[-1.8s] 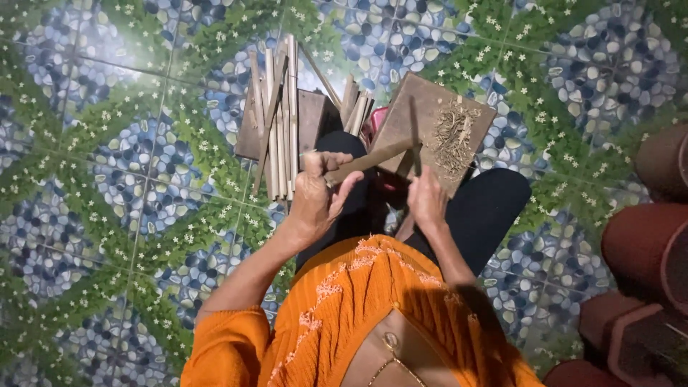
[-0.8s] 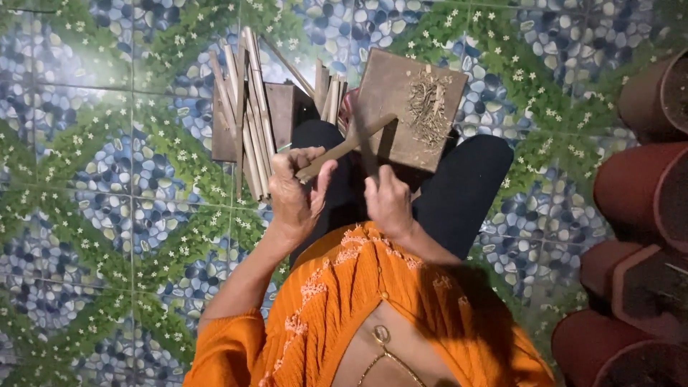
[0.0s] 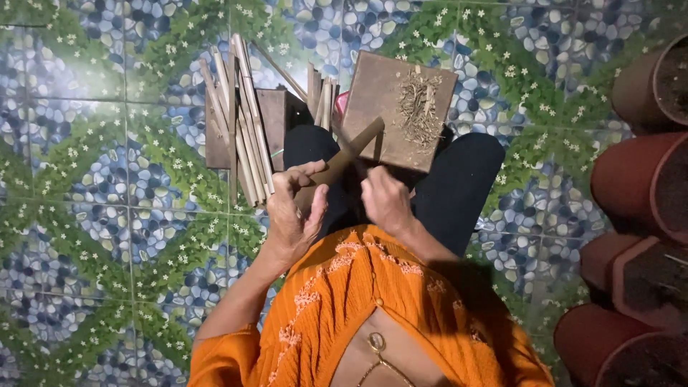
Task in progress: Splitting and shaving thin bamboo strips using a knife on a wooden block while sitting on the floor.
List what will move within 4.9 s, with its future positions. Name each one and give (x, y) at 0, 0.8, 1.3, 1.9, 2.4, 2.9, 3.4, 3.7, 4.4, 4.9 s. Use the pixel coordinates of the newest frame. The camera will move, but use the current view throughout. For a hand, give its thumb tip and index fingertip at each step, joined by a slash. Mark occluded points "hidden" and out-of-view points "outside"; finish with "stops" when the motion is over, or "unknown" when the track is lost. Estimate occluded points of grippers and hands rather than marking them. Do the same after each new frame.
flat bamboo strip: (337, 164) (333, 165) (328, 168) (334, 175) (334, 172) (325, 167) (316, 163) (309, 165) (326, 149) (322, 142)
dark flat-bladed knife: (350, 154) (343, 169) (390, 128) (384, 125) (349, 165) (384, 118) (370, 132) (396, 111) (325, 148) (372, 136)
left hand: (324, 187)/(306, 187) (314, 192)/(305, 186) (302, 202)/(299, 198) (312, 213)/(318, 207) (317, 205)/(324, 200) (295, 195)/(300, 204) (275, 193)/(282, 197) (262, 199)/(268, 200) (261, 177)/(266, 181) (248, 177)/(253, 182)
right hand: (364, 183)/(366, 177) (357, 184)/(357, 178) (394, 167)/(400, 154) (392, 164)/(394, 154) (358, 182)/(358, 174) (389, 159)/(395, 144) (376, 154)/(375, 144) (394, 144)/(395, 135) (365, 170)/(365, 162) (389, 159)/(386, 156)

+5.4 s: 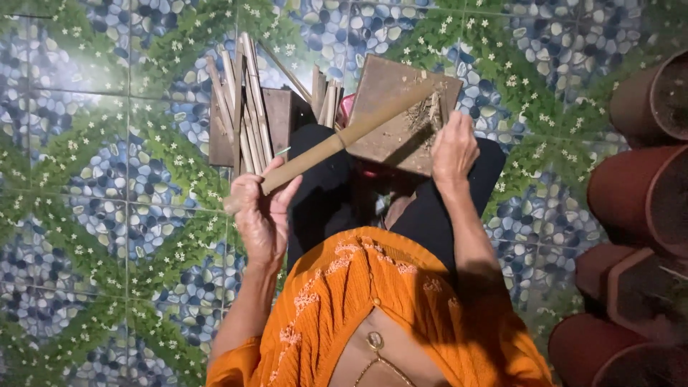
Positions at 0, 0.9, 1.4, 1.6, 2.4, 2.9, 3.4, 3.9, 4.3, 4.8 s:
flat bamboo strip: (333, 145) (341, 141) (335, 152) (341, 148) (347, 162) (347, 171) (346, 198) (447, 100) (376, 109) (350, 154)
dark flat-bladed knife: (444, 102) (337, 141) (427, 99) (319, 154) (420, 110) (395, 135) (396, 136) (441, 96) (413, 109) (368, 128)
left hand: (248, 182)/(254, 183) (279, 179)/(284, 179) (283, 194)/(288, 193) (295, 190)/(302, 191) (309, 213)/(321, 210) (328, 244)/(340, 220) (344, 214)/(352, 203) (352, 143)/(343, 112) (336, 186)/(341, 176) (315, 207)/(322, 184)
right hand: (446, 128)/(451, 121) (370, 169)/(371, 165) (427, 134)/(431, 125) (363, 190)/(360, 171) (421, 142)/(423, 134) (391, 162)/(391, 150) (386, 193)/(387, 182) (396, 164)/(398, 160) (384, 135)/(381, 138) (382, 164)/(384, 158)

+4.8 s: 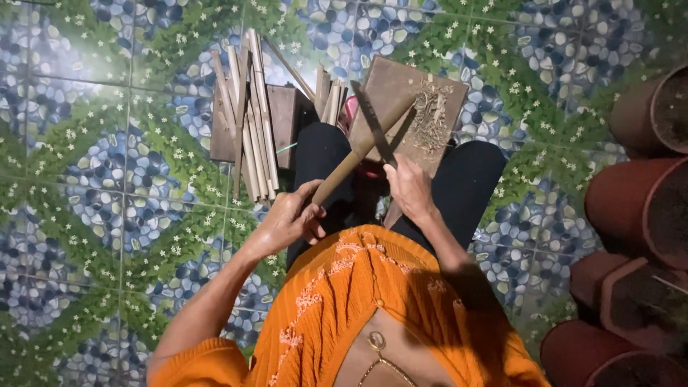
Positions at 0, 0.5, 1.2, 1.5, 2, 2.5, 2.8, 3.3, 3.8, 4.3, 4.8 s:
flat bamboo strip: (357, 155) (346, 156) (362, 149) (351, 152) (338, 155) (348, 156) (352, 161) (363, 168) (361, 174) (365, 169) (356, 165)
dark flat-bladed knife: (374, 129) (380, 124) (376, 136) (352, 154) (326, 160) (329, 154) (395, 128) (392, 127) (394, 118) (373, 164) (386, 140)
left hand: (320, 207)/(328, 184) (328, 197)/(307, 152) (324, 158)/(335, 178) (313, 160)/(319, 179) (301, 158)/(312, 165) (321, 160)/(328, 168) (334, 172)/(341, 183) (352, 190)/(359, 188) (353, 199)/(359, 196) (359, 198)/(364, 197) (345, 185)/(353, 188)
right hand: (386, 166)/(389, 160) (383, 163)/(386, 155) (379, 178)/(384, 168) (358, 180)/(365, 172) (348, 197)/(352, 186) (358, 193)/(362, 185) (405, 162)/(408, 151) (406, 164)/(410, 155) (410, 153)/(413, 142) (388, 182)/(389, 170) (391, 172)/(396, 157)

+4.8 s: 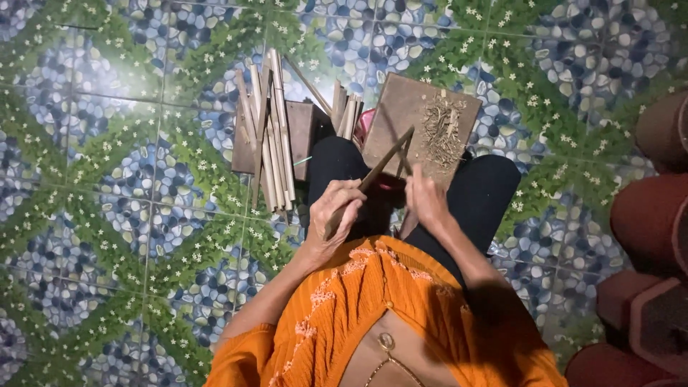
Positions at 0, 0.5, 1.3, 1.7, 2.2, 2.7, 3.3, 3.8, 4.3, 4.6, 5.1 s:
dark flat-bladed knife: (400, 153) (406, 134) (418, 146) (416, 146) (388, 145) (397, 141) (412, 132) (357, 176) (397, 133) (376, 153) (411, 116)
left hand: (358, 197)/(365, 200) (341, 187)/(350, 189) (353, 189)/(357, 184) (330, 205)/(354, 212) (335, 205)/(351, 217) (332, 206)/(349, 217) (324, 221)/(337, 226) (316, 202)/(340, 211) (322, 211)/(331, 215) (316, 192)/(335, 208) (337, 202)/(352, 211)
right hand: (405, 184)/(410, 170) (414, 170)/(418, 162) (421, 183)/(430, 170) (421, 181)/(425, 178) (397, 184)/(405, 175) (403, 186)/(410, 175) (424, 168)/(426, 159) (396, 215)/(377, 195) (417, 188)/(404, 154) (396, 195)/(390, 170) (426, 158)/(418, 122)

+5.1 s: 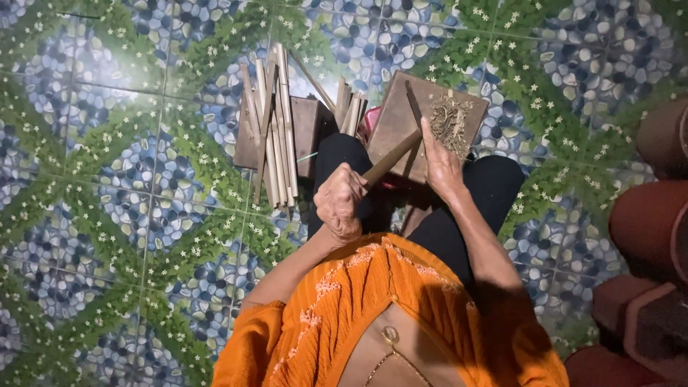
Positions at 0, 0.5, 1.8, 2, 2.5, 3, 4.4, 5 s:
dark flat-bladed knife: (417, 115) (418, 124) (405, 127) (358, 156) (416, 120) (377, 155) (398, 124) (412, 114)
left hand: (344, 198)/(358, 208) (371, 194)/(380, 208) (346, 213)/(353, 211) (346, 214)/(351, 209) (343, 211)/(353, 214) (349, 211)/(359, 213) (340, 208)/(351, 213) (346, 213)/(356, 216)
right hand: (431, 157)/(424, 121) (434, 166)/(428, 131) (418, 170)/(420, 144) (387, 196)/(382, 172) (426, 158)/(427, 143) (396, 195)/(393, 174) (412, 162)/(410, 142) (424, 149)/(424, 143)

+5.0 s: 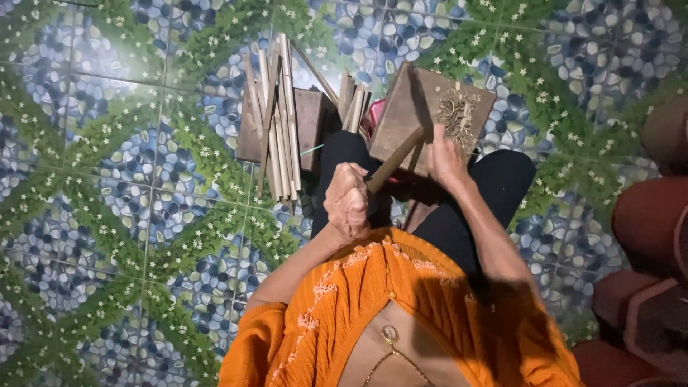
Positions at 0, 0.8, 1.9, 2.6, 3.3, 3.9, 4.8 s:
flat bamboo strip: (385, 170) (385, 168) (389, 167) (403, 167) (398, 170) stops
dark flat-bladed knife: (421, 106) (427, 115) (427, 113) (399, 133) (370, 148) (379, 145) (408, 133)
left hand: (358, 207)/(366, 210) (356, 202)/(366, 207) (363, 196)/(370, 203) (371, 197)/(378, 177) (361, 199)/(367, 195) (378, 209)/(392, 207) (372, 216)/(391, 217)
right hand: (433, 142)/(433, 136) (442, 132)/(431, 170) (436, 158)/(440, 135) (418, 164)/(417, 156) (405, 185)/(401, 173) (415, 186)/(415, 169) (425, 171)/(427, 164)

